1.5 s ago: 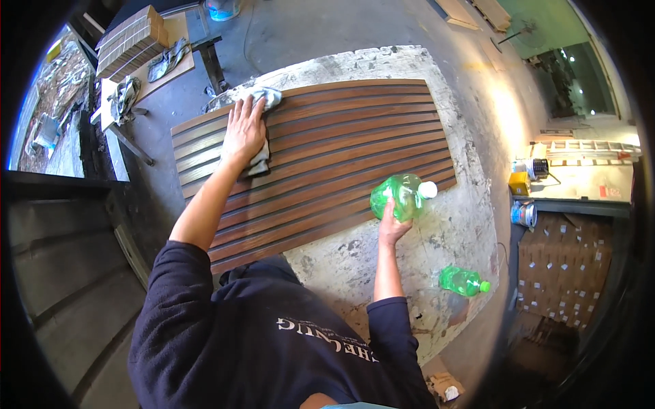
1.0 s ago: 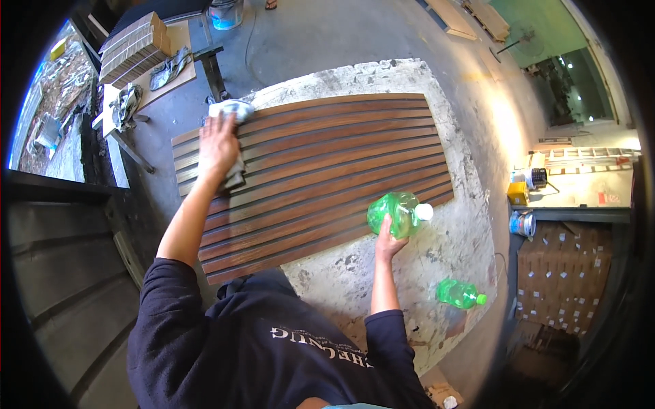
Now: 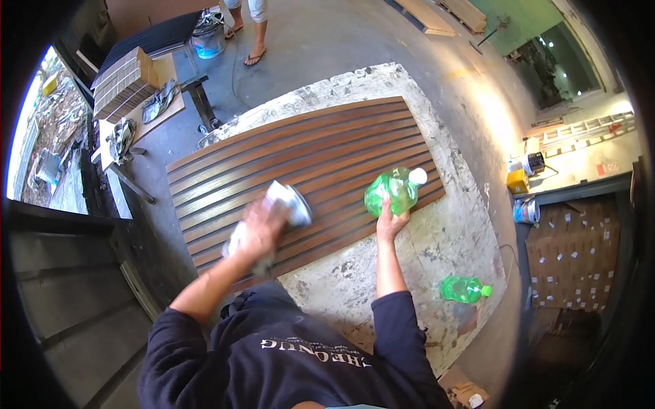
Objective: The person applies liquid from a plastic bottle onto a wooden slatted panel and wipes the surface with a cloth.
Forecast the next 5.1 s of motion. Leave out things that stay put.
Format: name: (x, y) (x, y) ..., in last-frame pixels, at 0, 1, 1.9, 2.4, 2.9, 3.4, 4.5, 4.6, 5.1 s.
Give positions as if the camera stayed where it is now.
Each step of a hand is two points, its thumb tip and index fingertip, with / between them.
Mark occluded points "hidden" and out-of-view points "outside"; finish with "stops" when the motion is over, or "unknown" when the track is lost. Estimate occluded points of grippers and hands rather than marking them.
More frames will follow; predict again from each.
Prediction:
light grey wiping cloth: (272, 217) (298, 212) (318, 228) (309, 216) (301, 201) (294, 215) (290, 234) (306, 254) (271, 239)
green plastic bottle with white cap: (393, 192) (388, 171) (390, 166) (388, 167) (387, 165) (388, 176) (391, 182) stops
left hand: (273, 224)/(290, 208) (303, 202)/(305, 202) (323, 215)/(328, 211) (311, 199)/(313, 197) (301, 182)/(308, 178) (287, 195)/(293, 185) (280, 238)/(285, 222) (280, 243)/(296, 243) (266, 242)/(260, 226)
right hand: (385, 195)/(396, 188) (371, 195)/(386, 188) (366, 191)/(381, 183) (364, 192)/(381, 183) (364, 191)/(379, 180) (364, 188)/(380, 179) (300, 253)/(291, 244) (327, 245)/(307, 237) (290, 248)/(294, 227)

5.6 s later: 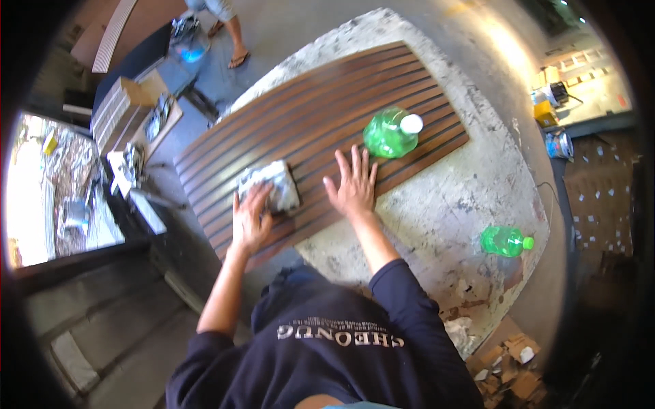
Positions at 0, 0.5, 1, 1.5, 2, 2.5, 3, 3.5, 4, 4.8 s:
light grey wiping cloth: (269, 188) (287, 223) (282, 238) (270, 229) (280, 219) (327, 184) (334, 181) (346, 177) (346, 178) (298, 244)
green plastic bottle with white cap: (391, 133) (391, 133) (385, 152) (346, 200) (351, 177) (361, 147) (385, 142) (384, 142) (383, 141) (387, 148)
left hand: (267, 218)/(271, 189) (304, 247)/(300, 216) (292, 263)/(293, 230) (276, 248)/(275, 221) (273, 238)/(287, 213) (320, 198)/(335, 178) (325, 194)/(341, 175) (335, 201)/(346, 176) (340, 194)/(349, 171) (295, 265)/(307, 238)
right hand: (327, 183)/(341, 155) (334, 194)/(352, 164) (374, 169)/(413, 152) (382, 191)/(380, 167) (377, 177)/(360, 167) (388, 161)/(390, 135) (382, 152)/(407, 141) (375, 154)/(389, 142) (372, 155)/(388, 141) (380, 155)/(395, 144)

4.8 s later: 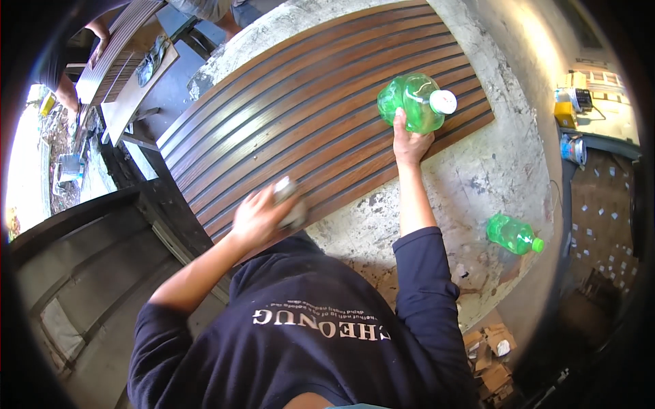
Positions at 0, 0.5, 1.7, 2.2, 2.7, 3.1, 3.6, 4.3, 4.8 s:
light grey wiping cloth: (288, 201) (348, 180) (347, 186) (216, 230) (228, 199) (373, 91) (262, 126) (244, 136) (238, 132)
green plastic bottle with white cap: (412, 103) (411, 99) (411, 91) (429, 93) (461, 102) (445, 107) (445, 113) (443, 109) (443, 97)
left hand: (283, 224)/(298, 196) (340, 202)/(354, 179) (334, 202)/(350, 187) (220, 229)/(213, 220) (232, 219)/(225, 192) (368, 109)/(378, 85) (252, 141)/(260, 111) (239, 154)/(246, 124) (238, 151)/(240, 128)
right hand: (395, 111)/(415, 101) (393, 108)/(413, 96) (396, 100)/(418, 89) (415, 100)/(432, 91) (449, 106)/(468, 98) (427, 108)/(446, 99) (426, 115)/(443, 106) (425, 112)/(445, 101) (436, 101)/(450, 90)

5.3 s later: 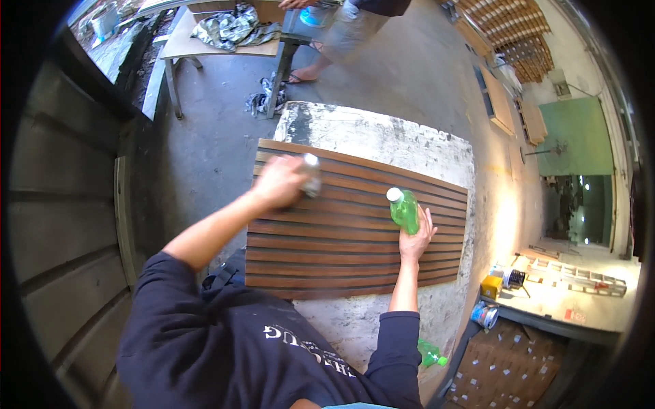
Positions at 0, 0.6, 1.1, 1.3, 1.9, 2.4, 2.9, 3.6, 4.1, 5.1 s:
light grey wiping cloth: (308, 175) (269, 157) (296, 168) (267, 155) (260, 165) (258, 163) (401, 186) (380, 195) (372, 186) (266, 187)
green plastic bottle with white cap: (404, 211) (385, 194) (365, 175) (363, 172) (421, 217) (414, 232) stops
left hand: (296, 186)/(311, 173) (265, 172)/(270, 153) (291, 185)/(298, 164) (264, 173)/(270, 150) (252, 179)/(262, 159) (247, 177)/(261, 157) (393, 191)/(400, 185) (376, 201)/(377, 191) (365, 191)/(367, 180) (264, 197)/(263, 183)
right hand: (405, 221)/(417, 206) (387, 201)/(391, 186) (374, 182)/(372, 167) (371, 178)/(371, 163) (412, 218)/(426, 214) (405, 231)/(417, 228) (396, 236)/(411, 234) (401, 237)/(414, 235) stops

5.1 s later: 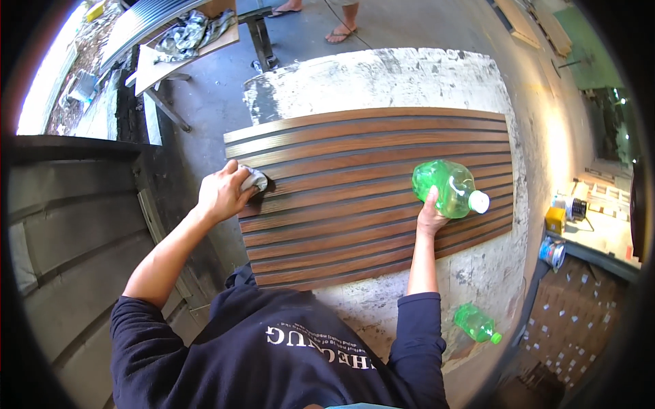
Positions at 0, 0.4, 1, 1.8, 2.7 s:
light grey wiping cloth: (252, 180) (420, 151) (176, 187) (289, 196) (277, 182)
green plastic bottle with white cap: (446, 188) (438, 184) (424, 189) (337, 199) (339, 184)
left hand: (252, 191)/(247, 177) (417, 155)/(406, 146) (168, 180)/(183, 174) (282, 195)/(292, 186) (259, 182)/(281, 168)
right hand: (432, 189)/(449, 183) (421, 186)/(443, 179) (412, 196)/(426, 184) (362, 210)/(356, 190) (348, 201)/(352, 179)

